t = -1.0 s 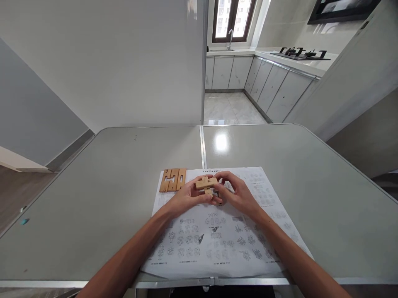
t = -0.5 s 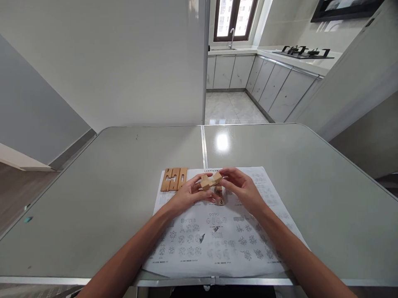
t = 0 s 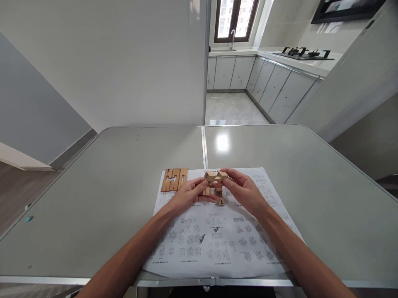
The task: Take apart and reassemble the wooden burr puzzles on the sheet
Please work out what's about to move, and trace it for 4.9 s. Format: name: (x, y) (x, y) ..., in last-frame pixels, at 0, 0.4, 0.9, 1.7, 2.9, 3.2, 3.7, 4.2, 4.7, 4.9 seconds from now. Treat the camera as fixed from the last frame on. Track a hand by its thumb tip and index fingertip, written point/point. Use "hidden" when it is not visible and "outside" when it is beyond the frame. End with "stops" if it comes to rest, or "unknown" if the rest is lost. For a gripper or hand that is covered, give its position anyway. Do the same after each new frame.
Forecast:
light wooden burr key piece: (216, 176) (212, 183) (230, 178) (224, 193) stops
light notched wooden block: (206, 191) (207, 192) (202, 179) (203, 172) (210, 178) (209, 175) (213, 182) (211, 183) (214, 185) (214, 185)
light notched wooden block: (220, 197) (220, 197) (220, 197) (218, 195) (217, 175) (217, 177) (218, 176) (210, 180) stops
left hand: (210, 182)/(218, 179) (211, 187)/(213, 179) (202, 173)/(204, 171) (205, 178)/(205, 167) (209, 183)/(206, 166) (209, 185)/(209, 168) (218, 195)/(215, 174) (217, 194)/(210, 173) (221, 199)/(213, 175) (220, 200)/(213, 175)
right hand: (223, 179)/(218, 172) (220, 187)/(213, 180) (233, 167)/(226, 167) (216, 189)/(222, 192) (222, 179)/(219, 180) (220, 182)/(213, 177) (221, 179)/(214, 178) (219, 182)/(216, 179) (220, 180)/(221, 181) (220, 181)/(219, 180)

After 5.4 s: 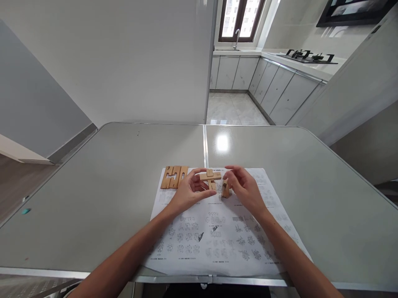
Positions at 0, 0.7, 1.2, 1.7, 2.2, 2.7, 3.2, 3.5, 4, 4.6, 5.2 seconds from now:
light wooden burr key piece: (226, 190) (223, 186) (221, 181) (223, 184) (218, 181) (216, 183) (214, 183) (214, 185) (225, 172) (246, 164) (252, 165)
light notched wooden block: (211, 180) (209, 179) (207, 176) (210, 179) (212, 182) (214, 185) (213, 183) (214, 185) (224, 172) (246, 164) (252, 165)
light notched wooden block: (210, 176) (208, 176) (206, 173) (208, 175) (211, 178) (213, 183) (212, 180) (211, 183) (224, 171) (246, 164) (252, 165)
left hand: (217, 193)/(210, 172) (216, 188)/(207, 172) (214, 185)/(204, 168) (217, 190)/(207, 170) (218, 195)/(210, 172) (222, 201)/(215, 178) (221, 198)/(212, 174) (221, 200)/(214, 176) (220, 197)/(212, 169) (216, 190)/(213, 175) (213, 185)/(212, 176)
right hand: (228, 172)/(225, 172) (226, 176)/(223, 176) (227, 172)/(222, 172) (223, 175)/(213, 180) (222, 176)/(215, 188) (216, 184)/(213, 192) (221, 178)/(217, 180) (220, 178)/(221, 187) (230, 172)/(229, 175) (242, 166)/(245, 163) (237, 166)/(236, 166)

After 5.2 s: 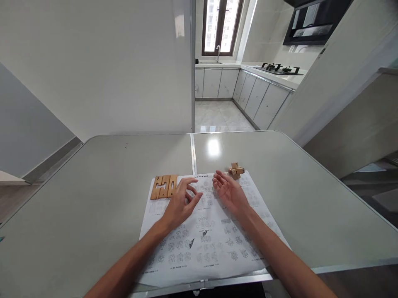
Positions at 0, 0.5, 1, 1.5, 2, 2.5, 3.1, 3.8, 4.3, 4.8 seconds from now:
flat notched wooden slat: (156, 187) (167, 188) (176, 188) (186, 189) (179, 188) (193, 177) (202, 182) stops
flat notched wooden slat: (165, 186) (169, 185) (172, 185) (191, 196) stops
flat wooden slat with slot: (172, 185) (176, 186) (178, 188) (201, 202) (203, 203) (217, 179) (216, 178) hidden hidden hidden
left hand: (201, 193)/(200, 183) (183, 186)/(180, 177) (177, 194)/(173, 179) (179, 191)/(177, 184) (178, 192)/(174, 194) (189, 180)/(188, 186) (201, 184)/(201, 189) (204, 190)/(206, 193) stops
right hand: (222, 172)/(221, 172) (200, 191)/(200, 191) (199, 192)/(198, 194) (197, 200)/(197, 187) (192, 209)/(199, 195) (211, 179)/(211, 188) (219, 176)/(207, 175) unknown

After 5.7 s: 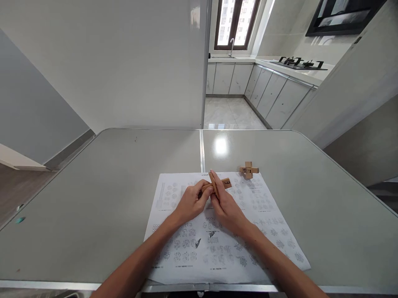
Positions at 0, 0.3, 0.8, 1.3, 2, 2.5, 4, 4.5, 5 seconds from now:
flat notched wooden slat: (218, 185) (219, 184) (220, 182) (221, 183) (197, 165) (193, 163) (202, 172) (206, 175) (209, 177)
flat notched wooden slat: (197, 192) (197, 192) (197, 192) (197, 192) (197, 192) (199, 197) (220, 174) (216, 178) (217, 182)
flat wooden slat with slot: (214, 184) (213, 184) (214, 185) (206, 179) (194, 170) (191, 169) (203, 177) (208, 181) (211, 183)
left hand: (213, 187)/(212, 195) (212, 188)/(211, 195) (209, 184)/(210, 193) (210, 185)/(209, 195) (192, 170)/(193, 181) (189, 168)/(190, 181) (209, 182)/(204, 181) (213, 185)/(208, 188) (217, 188)/(214, 190)

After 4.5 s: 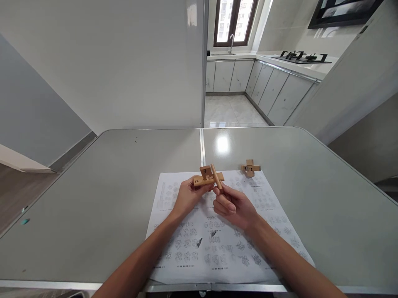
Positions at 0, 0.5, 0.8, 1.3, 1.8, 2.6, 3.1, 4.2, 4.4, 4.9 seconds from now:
flat notched wooden slat: (206, 174) (209, 175) (208, 175) (209, 176) (211, 176) (212, 177) (213, 177) (215, 175) (224, 175) (265, 185)
flat notched wooden slat: (216, 177) (218, 181) (216, 180) (215, 184) (214, 186) (217, 184) (218, 185) (220, 180) (226, 180) (268, 188)
flat wooden slat with slot: (208, 180) (211, 182) (210, 181) (212, 182) (214, 182) (214, 182) (215, 183) (218, 179) (227, 178) (270, 188)
left hand: (214, 184)/(209, 187) (218, 187)/(215, 189) (216, 185)/(210, 183) (214, 188)/(211, 182) (216, 193)/(208, 171) (216, 193)/(206, 164) (217, 195)/(211, 169) (211, 190)/(209, 167) (212, 190)/(206, 166) (212, 190)/(213, 174)
right hand: (219, 184)/(218, 195) (218, 187)/(219, 200) (217, 185)/(217, 199) (216, 186)/(216, 198) (215, 188)/(218, 202) (219, 187)/(224, 201) (219, 188)/(227, 202) (223, 180)/(230, 196) (229, 181)/(232, 197) (266, 187)/(267, 200)

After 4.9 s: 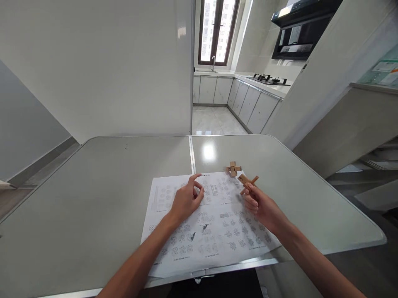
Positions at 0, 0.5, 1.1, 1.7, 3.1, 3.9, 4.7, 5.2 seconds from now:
light wooden burr key piece: (233, 169) (233, 169) (233, 169) (233, 169) (216, 177) (195, 181) stops
light notched wooden block: (233, 169) (233, 169) (233, 169) (233, 169) (216, 177) (194, 183) stops
light notched wooden block: (233, 169) (233, 169) (233, 169) (233, 169) (217, 177) (193, 183) stops
left hand: (202, 190)/(203, 176) (202, 190)/(203, 177) (203, 189)/(205, 180) (203, 189)/(206, 184) (219, 186)/(208, 164) (198, 191)/(189, 174) stops
right hand: (246, 183)/(248, 194) (235, 215)/(235, 229) (238, 220)/(237, 231) (238, 219)/(238, 229) (233, 208)/(232, 216) (201, 179)/(203, 186) (202, 180)/(203, 187) (203, 182)/(200, 187)

